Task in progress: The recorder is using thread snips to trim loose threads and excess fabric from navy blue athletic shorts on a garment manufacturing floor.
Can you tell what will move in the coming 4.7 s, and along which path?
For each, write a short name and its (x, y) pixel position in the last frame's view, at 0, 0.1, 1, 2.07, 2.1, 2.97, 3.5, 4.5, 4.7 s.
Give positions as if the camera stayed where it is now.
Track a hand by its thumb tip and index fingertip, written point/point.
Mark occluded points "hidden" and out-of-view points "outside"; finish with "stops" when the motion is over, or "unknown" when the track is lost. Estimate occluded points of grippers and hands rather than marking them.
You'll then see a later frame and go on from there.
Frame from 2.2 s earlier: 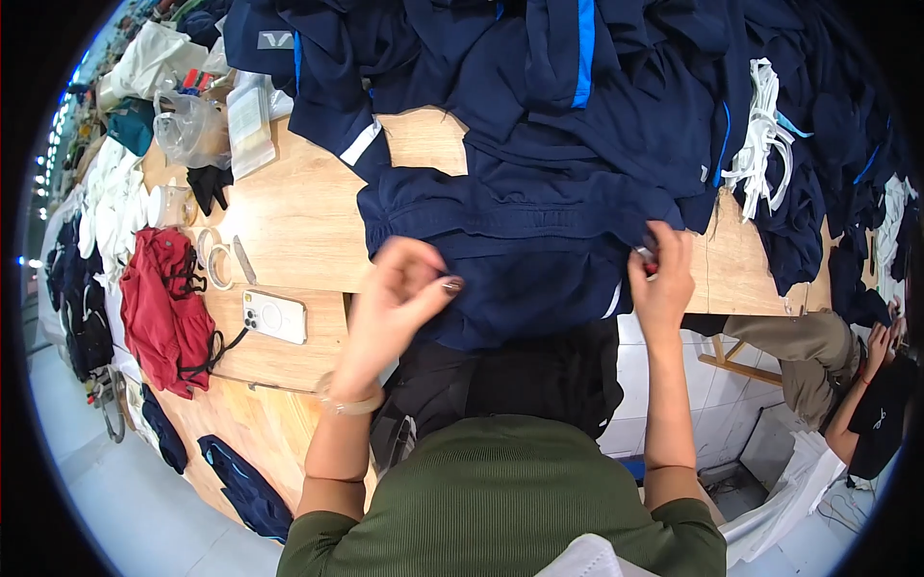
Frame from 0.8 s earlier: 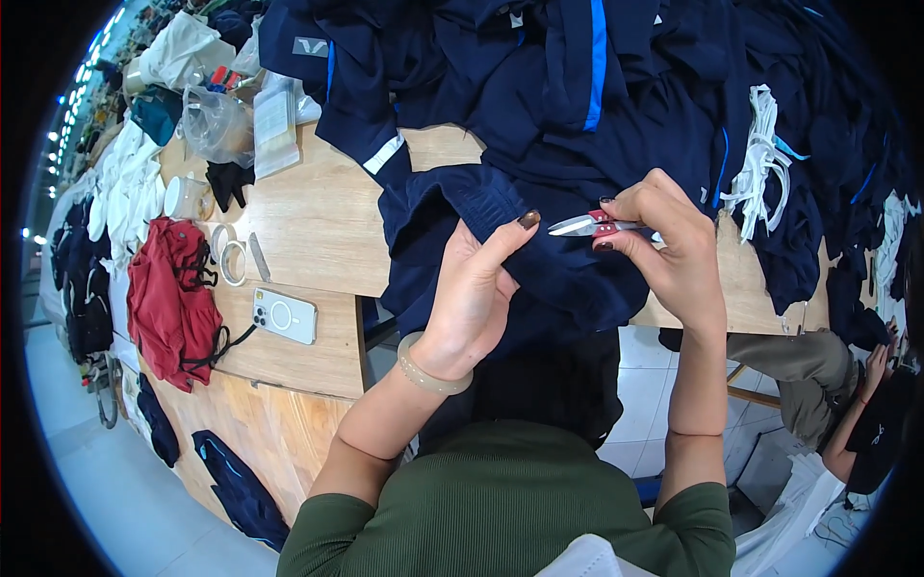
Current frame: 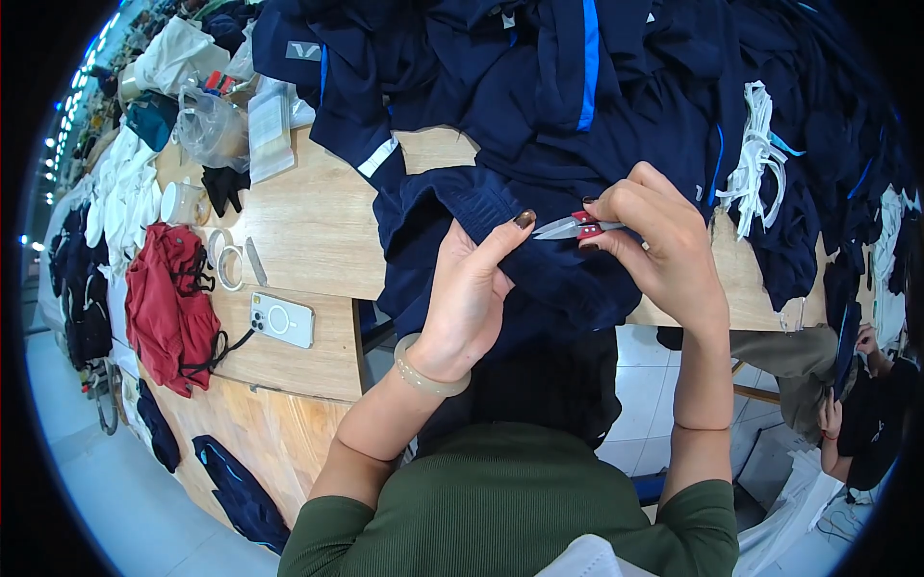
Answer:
navy shorts with white stripe: (517, 267) (517, 267) (516, 265) (519, 250) (517, 249) (592, 208) (569, 226) (493, 239) (497, 240)
red thread snips: (582, 226) (583, 226) (591, 225) (695, 230) (691, 228) (826, 121) (772, 185) (689, 261) (682, 268)
left hand: (521, 222)/(509, 205) (522, 223)/(509, 204) (521, 224)/(514, 208) (391, 197)/(438, 167) (394, 197)/(440, 166) (423, 275)/(402, 235) (268, 219)/(252, 150) (608, 241)/(619, 207) (610, 234)/(619, 210)

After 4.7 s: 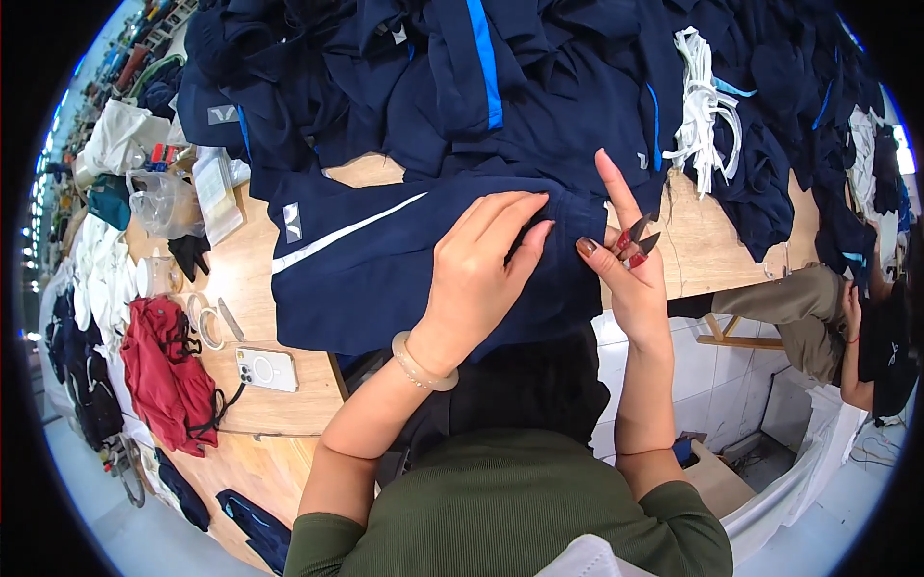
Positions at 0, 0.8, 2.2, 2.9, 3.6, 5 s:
navy shorts with white stripe: (426, 263) (423, 265) (452, 270) (464, 264) (452, 272) (432, 265)
red thread snips: (630, 248) (625, 195) (643, 238) (669, 185) (485, 213) (552, 203)
left hand: (542, 230)/(543, 204) (522, 208)/(525, 197) (426, 249)/(429, 232) (454, 222)/(460, 220) (443, 218)/(448, 216) (293, 235)/(311, 238)
right hand: (578, 254)/(604, 165) (620, 207)/(640, 195) (609, 230)/(613, 237) (653, 191)/(650, 193) (501, 217)/(499, 203) (547, 204)/(533, 190)

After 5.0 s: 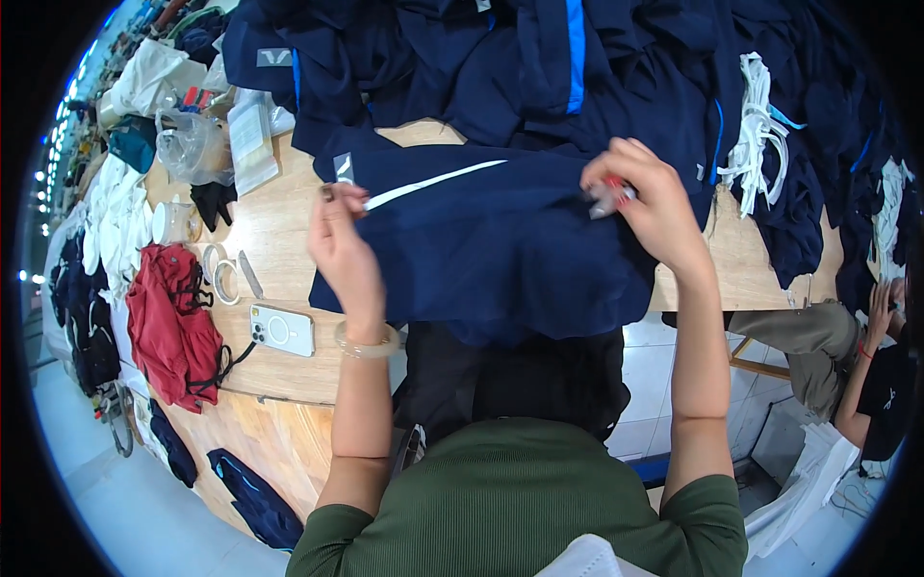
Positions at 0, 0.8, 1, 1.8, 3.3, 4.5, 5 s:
navy shorts with white stripe: (484, 242) (483, 253) (485, 250) (529, 252) (570, 239) stops
red thread snips: (614, 198) (699, 250) (700, 246) (590, 159) (726, 200) (655, 193) (591, 180)
left hand: (338, 192)/(357, 198) (317, 257)/(321, 257) (313, 257)/(318, 254) (498, 173)/(507, 138) (442, 225)/(449, 203) (457, 166)/(472, 158) (471, 180)/(487, 157)
right hand: (608, 197)/(596, 182) (673, 250)/(685, 260) (671, 246)/(684, 257) (546, 158)/(528, 124) (700, 209)/(700, 191) (649, 205)/(663, 189) (577, 199)/(606, 174)

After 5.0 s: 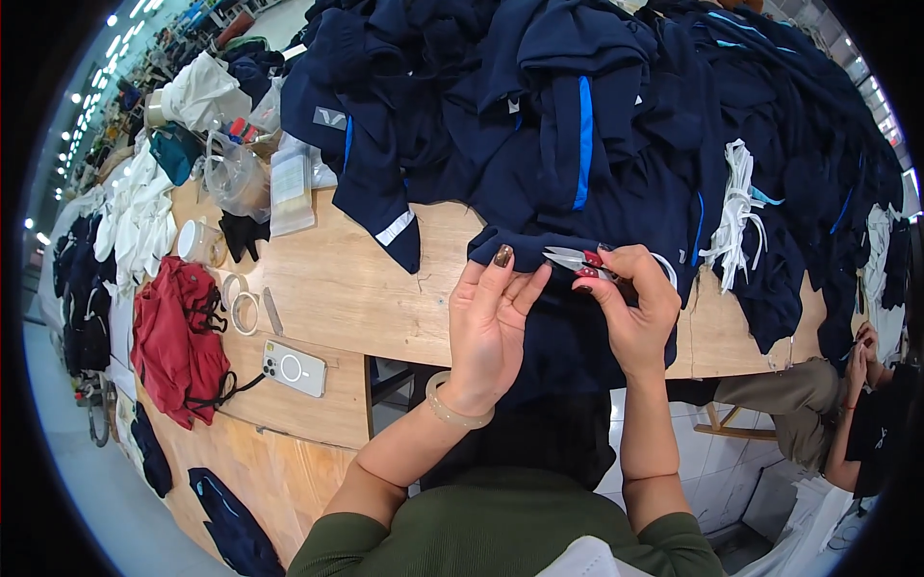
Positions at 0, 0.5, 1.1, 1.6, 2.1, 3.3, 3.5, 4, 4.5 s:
red thread snips: (589, 265) (592, 269) (591, 290) (644, 216) (649, 218) (617, 271) (614, 262) (628, 254) (609, 259)
left hand: (498, 260)/(511, 244) (500, 258)/(516, 245) (499, 260)/(519, 245) (553, 262)/(550, 240) (502, 245)/(534, 253) (506, 241)/(547, 234) (511, 246)/(549, 236) (514, 251)/(548, 250) (533, 258)/(561, 254)
right hand: (577, 280)/(601, 261) (579, 284)/(607, 266) (571, 285)/(584, 252) (615, 219)/(604, 227) (609, 215)/(611, 203) (610, 278)/(631, 272) (599, 273)/(626, 264) (618, 270)/(641, 243) (604, 286)/(622, 244)

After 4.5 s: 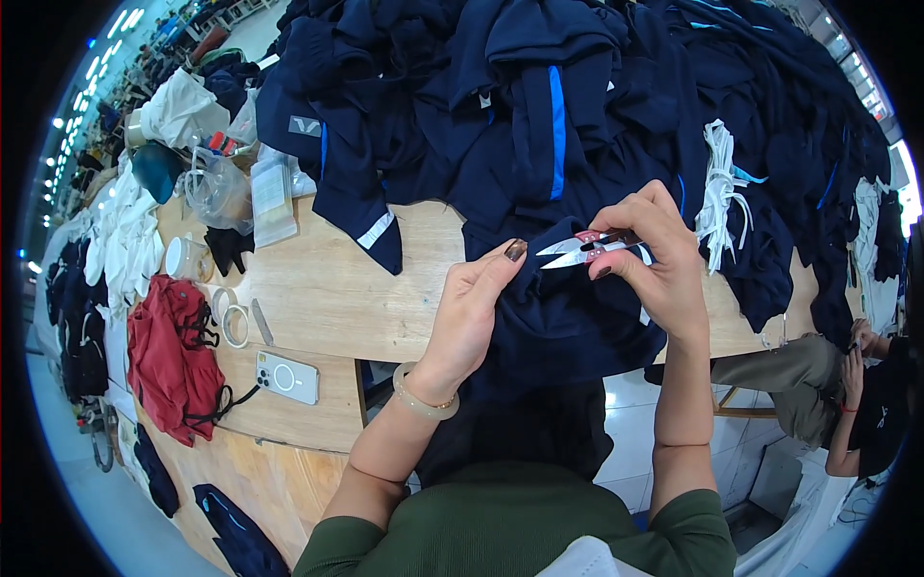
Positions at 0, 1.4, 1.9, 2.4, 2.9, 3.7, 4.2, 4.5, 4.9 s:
navy shorts with white stripe: (560, 310) (554, 307) (538, 304) (543, 305) (537, 292) (533, 301) (559, 178) (538, 216) (544, 223)
red thread snips: (588, 248) (564, 259) (648, 331) (687, 291) (692, 278) (729, 189) (750, 108) (657, 125) (720, 137)
left hand: (510, 252)/(539, 246) (483, 235)/(512, 221) (418, 246)/(437, 246) (396, 258)/(405, 247) (363, 241)/(370, 225) (380, 262)/(387, 240) (399, 70)/(405, 35) (452, 120)/(440, 83) (418, 99)/(421, 91)
right hand: (583, 276)/(601, 232) (560, 243)/(556, 222) (630, 317)/(650, 301) (684, 269)/(678, 264) (695, 249)/(691, 230) (674, 253)/(689, 243) (719, 78)/(718, 62) (641, 122)/(643, 103) (698, 123)/(690, 102)

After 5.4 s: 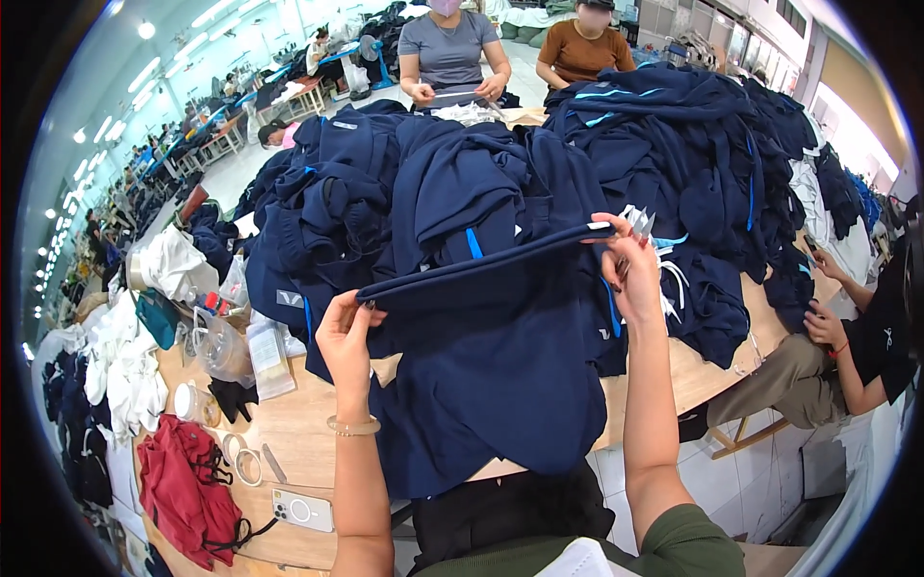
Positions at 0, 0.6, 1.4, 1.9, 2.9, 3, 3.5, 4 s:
navy shorts with white stripe: (491, 361) (501, 393) stops
left hand: (367, 306)/(368, 300) (425, 360)/(424, 359) (425, 365)/(424, 364) stops
right hand: (612, 241)/(597, 224) (563, 310)/(562, 288) (557, 325)/(556, 304) stops

